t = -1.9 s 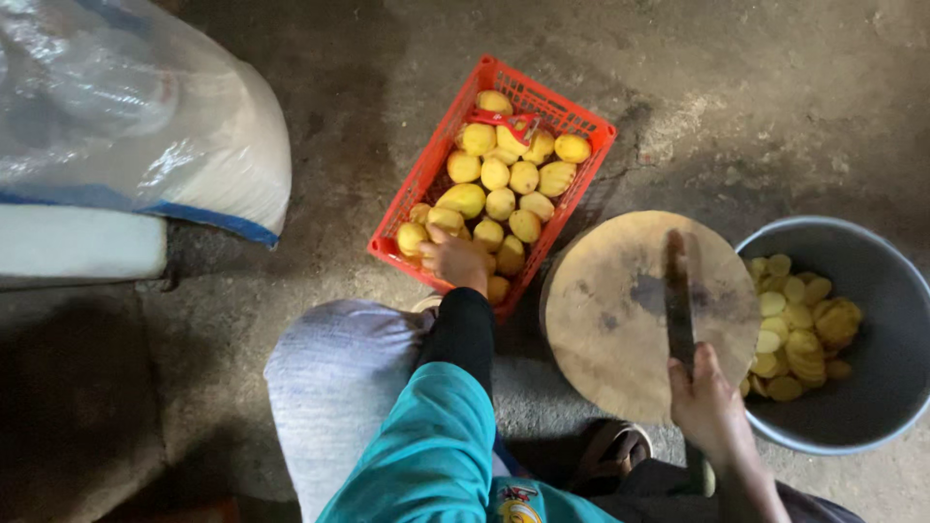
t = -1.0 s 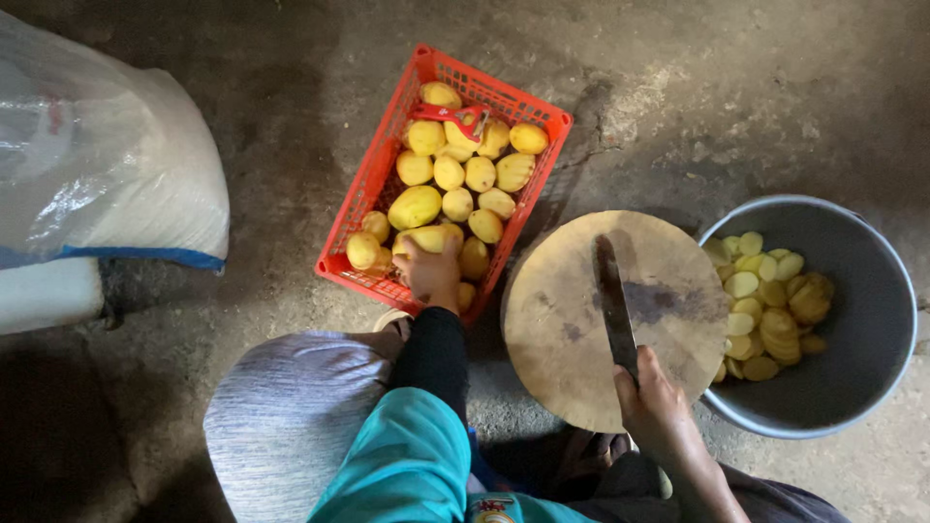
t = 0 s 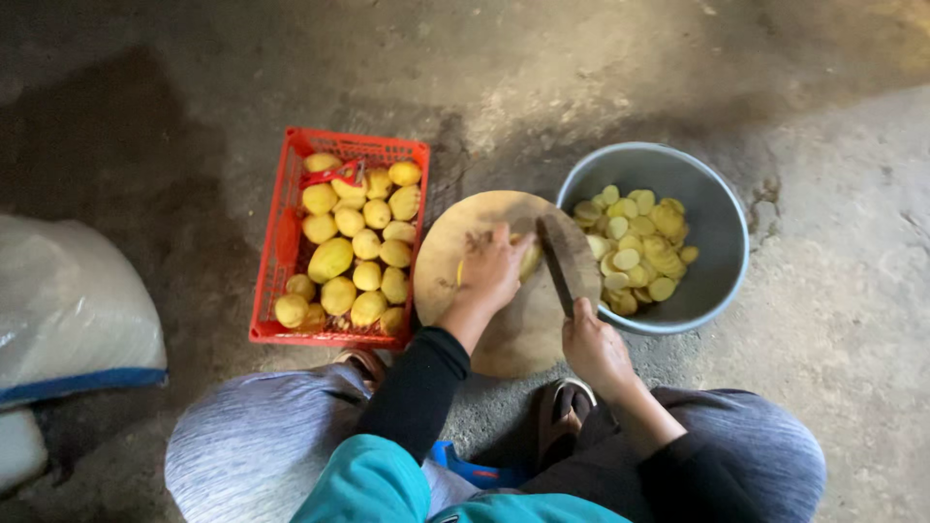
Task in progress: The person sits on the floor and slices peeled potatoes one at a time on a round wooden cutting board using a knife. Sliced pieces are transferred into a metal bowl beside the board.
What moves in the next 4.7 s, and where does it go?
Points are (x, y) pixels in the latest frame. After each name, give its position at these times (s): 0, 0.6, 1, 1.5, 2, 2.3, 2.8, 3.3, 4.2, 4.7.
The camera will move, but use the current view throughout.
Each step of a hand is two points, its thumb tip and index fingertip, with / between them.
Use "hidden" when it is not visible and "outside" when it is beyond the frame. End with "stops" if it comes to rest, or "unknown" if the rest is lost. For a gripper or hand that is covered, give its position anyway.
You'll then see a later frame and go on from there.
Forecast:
long-bladed knife: (561, 283) (577, 305) (574, 311) (564, 296) (558, 293) (553, 299) (554, 303) (552, 304) (543, 304) (525, 289)
peeled yellow potato: (464, 270) hidden hidden hidden hidden hidden hidden hidden hidden (487, 259)
left hand: (519, 279)/(531, 234) (517, 282)/(524, 245) (510, 265)/(527, 242) (518, 267)/(527, 243) (521, 269)/(523, 242) (514, 264)/(524, 241) (514, 259)/(520, 240) (514, 258)/(517, 241) (518, 257)/(512, 250) (509, 274)/(469, 242)
right hand: (572, 321)/(579, 314) (583, 346)/(591, 338) (582, 337)/(586, 332) (574, 326)/(578, 312) (568, 325)/(574, 309) (565, 336)/(570, 321) (568, 337)/(572, 328) (565, 339)/(570, 330) (548, 327)/(559, 316) (536, 317)/(542, 310)

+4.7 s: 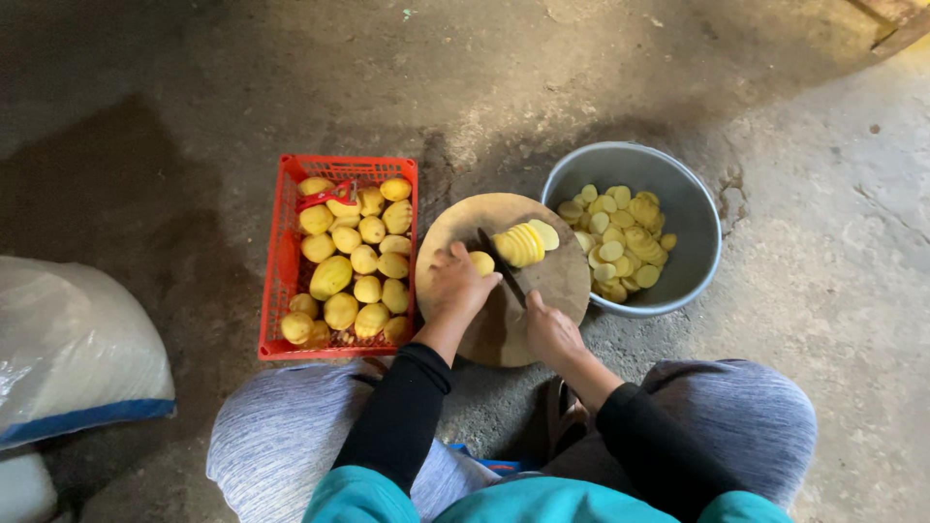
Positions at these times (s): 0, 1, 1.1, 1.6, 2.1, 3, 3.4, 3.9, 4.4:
long-bladed knife: (516, 289) (538, 294) (541, 287) (535, 294) (534, 297) (530, 299) (531, 290) (528, 301) (524, 297)
peeled yellow potato: (478, 263) (504, 253) (507, 254) (499, 251) (498, 250) (495, 254) (491, 254) stops
left hand: (500, 275)/(460, 248) (507, 269)/(504, 246) (503, 266)/(505, 243) (504, 264)/(500, 241) (505, 262)/(495, 244) (499, 261)/(490, 244) (488, 258)/(489, 244) (490, 260)/(481, 247) (482, 261)/(484, 248)
right hand: (529, 316)/(533, 308) (552, 318)/(555, 309) (556, 319)/(562, 314) (549, 319)/(553, 311) (547, 317)/(549, 309) (544, 338)/(544, 313) (549, 331)/(557, 312) (541, 326)/(548, 317) (539, 324)/(546, 316)

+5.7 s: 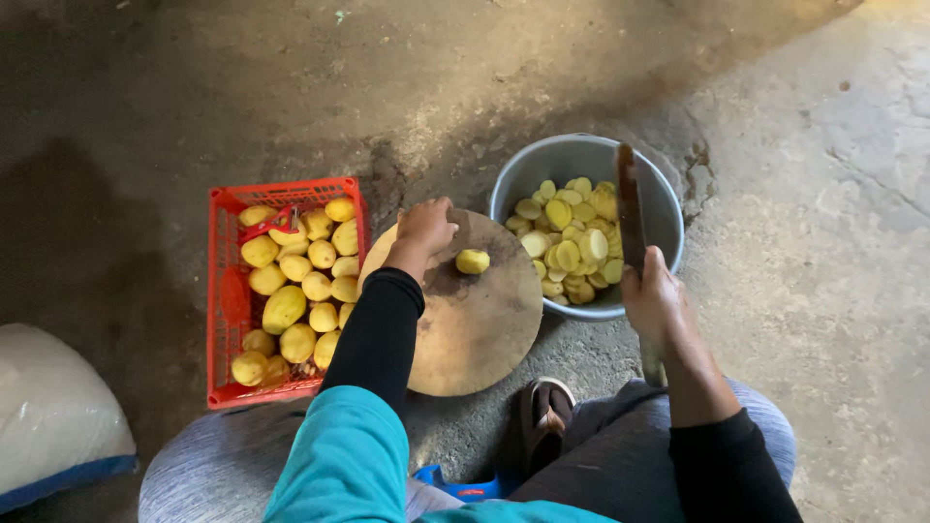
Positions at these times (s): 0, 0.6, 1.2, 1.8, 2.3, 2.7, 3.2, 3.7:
long-bladed knife: (634, 250) (583, 267) (428, 185) (476, 167) (419, 182) (436, 179) (575, 301) (547, 304)
potato end slice: (472, 261) (472, 261) (472, 261) (472, 261) (387, 183) (390, 169) hidden hidden
small peeled potato: (346, 289) (346, 289) (346, 289) hidden hidden hidden (309, 242) (467, 283)
left hand: (458, 227)/(449, 208) (427, 237)/(411, 216) (383, 231)/(378, 218) (352, 294)/(346, 293) (354, 288)/(346, 286) (363, 308)/(361, 303) (315, 239)/(300, 231) (462, 290)/(468, 266)
right hand: (627, 268)/(645, 263) (582, 286)/(591, 283) (437, 186)/(439, 185) (483, 173)/(491, 160) (432, 180)/(423, 178) (447, 183)/(437, 169) (617, 334)/(599, 304) (570, 346)/(570, 317)

